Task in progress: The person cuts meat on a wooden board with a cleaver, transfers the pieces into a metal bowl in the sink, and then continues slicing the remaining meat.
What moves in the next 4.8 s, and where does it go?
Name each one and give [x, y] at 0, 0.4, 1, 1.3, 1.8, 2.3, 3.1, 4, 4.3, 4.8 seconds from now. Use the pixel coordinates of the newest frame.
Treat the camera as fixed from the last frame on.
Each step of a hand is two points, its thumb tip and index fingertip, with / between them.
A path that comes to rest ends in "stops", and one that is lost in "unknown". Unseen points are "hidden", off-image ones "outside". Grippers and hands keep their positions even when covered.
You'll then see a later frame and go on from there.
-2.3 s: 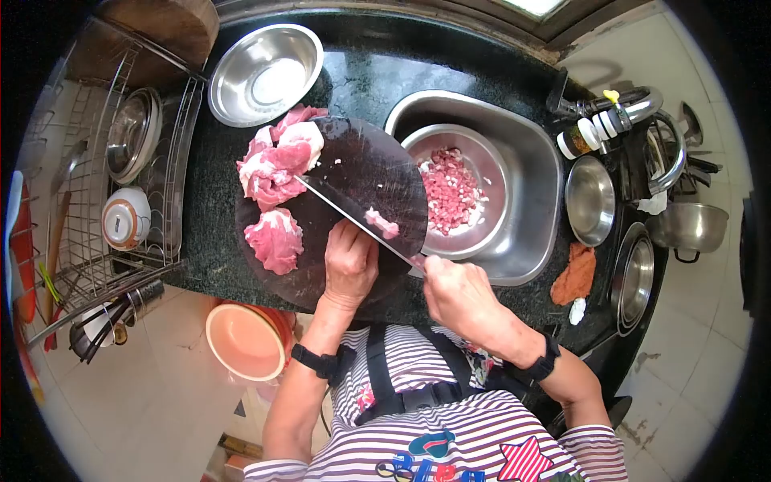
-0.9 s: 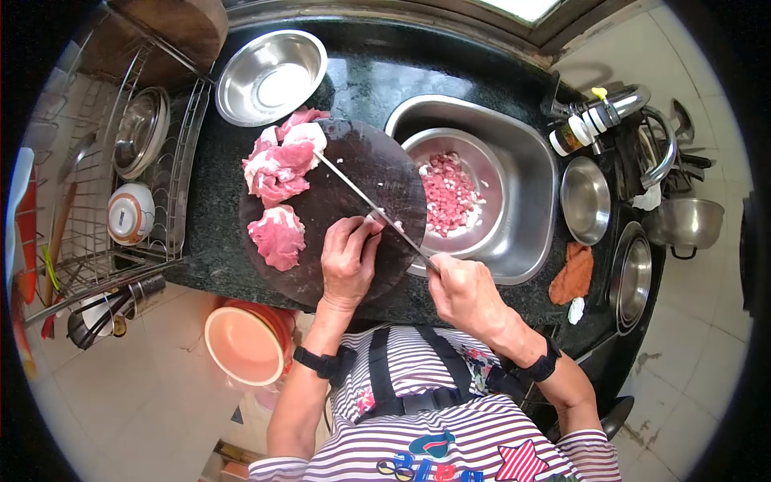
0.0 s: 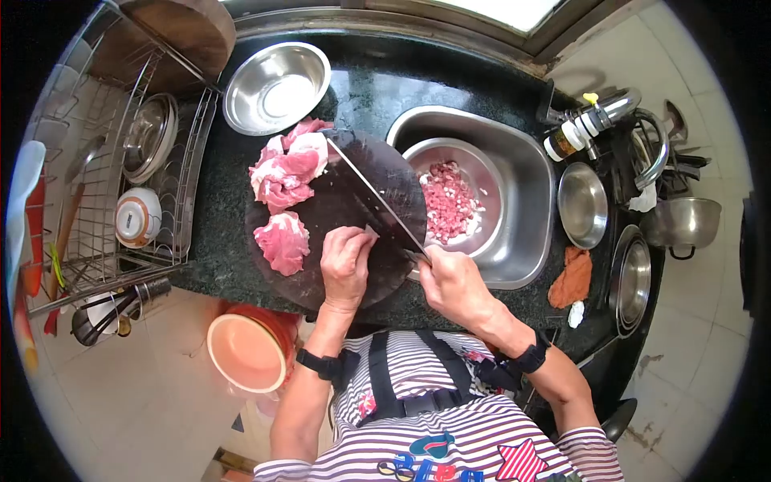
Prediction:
steel cleaver: [373, 199] [361, 225] [456, 190] [481, 194] [490, 214] [521, 257] [520, 252] [469, 234] [413, 238] [411, 252]
flat slab of pink meat: [282, 242] [282, 242] [282, 242] [282, 242] [282, 242] [282, 242] [282, 242] [326, 246] [339, 252] [346, 254]
small strip of meat: [370, 233] [386, 219] hidden hidden hidden hidden hidden hidden hidden hidden
left hand: [369, 242]/[369, 233] [338, 242]/[337, 225] [362, 238]/[363, 224] [425, 225]/[441, 238] [418, 197]/[490, 212] [430, 182]/[466, 198] [464, 202]/[455, 196] [316, 246]/[305, 221] [311, 261]/[304, 246] [327, 256]/[320, 243]
right hand: [421, 265]/[428, 266] [418, 285]/[425, 284] [485, 260]/[489, 261] [496, 243]/[492, 251] [516, 254]/[516, 262] [545, 302]/[540, 305] [538, 295]/[534, 297] [489, 300]/[487, 310] [446, 318]/[438, 314] [434, 330]/[427, 327]

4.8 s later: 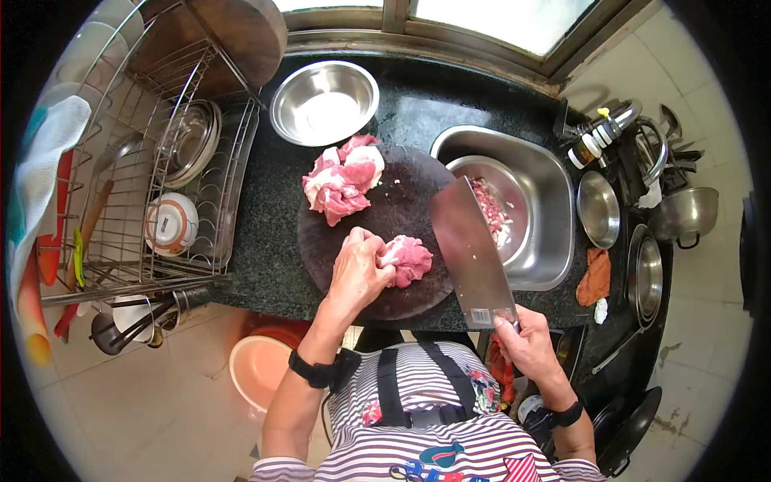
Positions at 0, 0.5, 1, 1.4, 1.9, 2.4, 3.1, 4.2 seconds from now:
steel cleaver: [471, 252] [469, 257] [475, 256] [480, 256] [475, 246] [457, 245] [407, 272] [352, 263]
flat slab of pink meat: [402, 260] [402, 261] [400, 262] [401, 262] [392, 240] [390, 239] [389, 238] [383, 246]
left hand: [386, 263]/[378, 251] [379, 249]/[379, 250] [371, 257]/[368, 258] [374, 255]/[383, 262] [373, 267]/[382, 273] [385, 266]/[383, 271] [375, 270]/[375, 276] [372, 283]/[366, 283]
right hand: [497, 321]/[488, 321] [493, 325]/[485, 324] [500, 323]/[492, 322] [500, 320]/[493, 322] [496, 313]/[490, 314] [487, 314]/[477, 311] [465, 325]/[463, 323] [422, 299]/[428, 293]

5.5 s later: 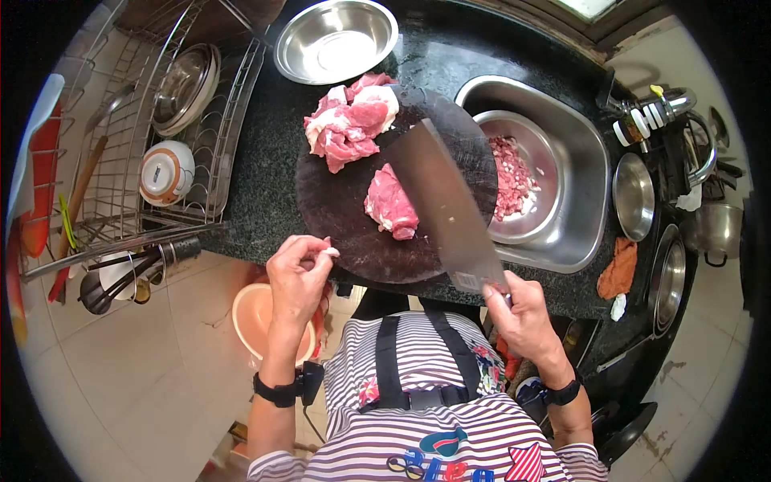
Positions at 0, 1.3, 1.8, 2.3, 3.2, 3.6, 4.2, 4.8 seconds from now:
steel cleaver: [443, 205] [472, 202] [467, 201] [453, 212] [413, 230] [417, 233] [425, 197] [427, 226]
small fatty meat scrap: [329, 252] [338, 201] stops
left hand: [324, 248]/[326, 245] [389, 224]/[390, 209] [382, 235]/[387, 233] [384, 216]/[386, 231] [375, 229]/[376, 233] [378, 228]/[378, 233] [354, 232]/[354, 224] [381, 243]/[376, 228]
right hand: [488, 289]/[484, 284] [497, 287]/[493, 285] [497, 286]/[493, 285] [489, 298]/[487, 297] [468, 306]/[467, 303] [466, 309]/[471, 309] [465, 283]/[463, 277] [478, 310]/[475, 303]

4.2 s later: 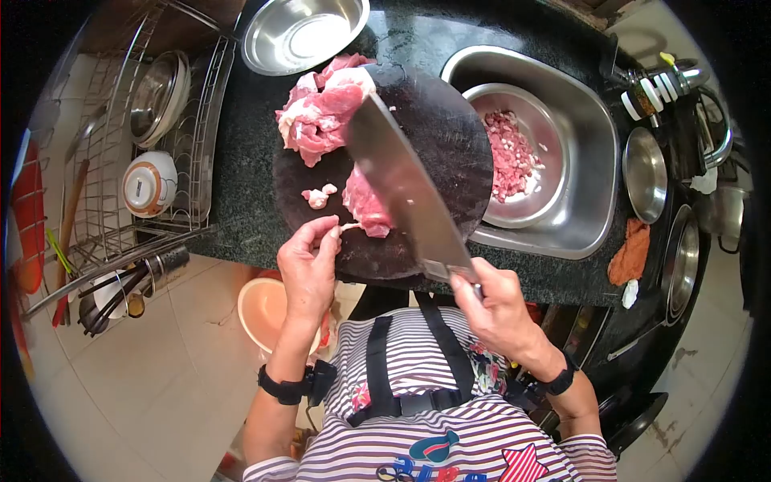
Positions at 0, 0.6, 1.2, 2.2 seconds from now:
steel cleaver: [406, 187] [412, 218] [402, 237] [334, 241]
left hand: [335, 228]/[336, 220] [365, 238]/[359, 223] [359, 240]/[356, 235] [359, 245]/[359, 241]
right hand: [455, 282]/[453, 275] [471, 311]/[468, 303] [463, 331]/[459, 323] [428, 293]/[431, 288]

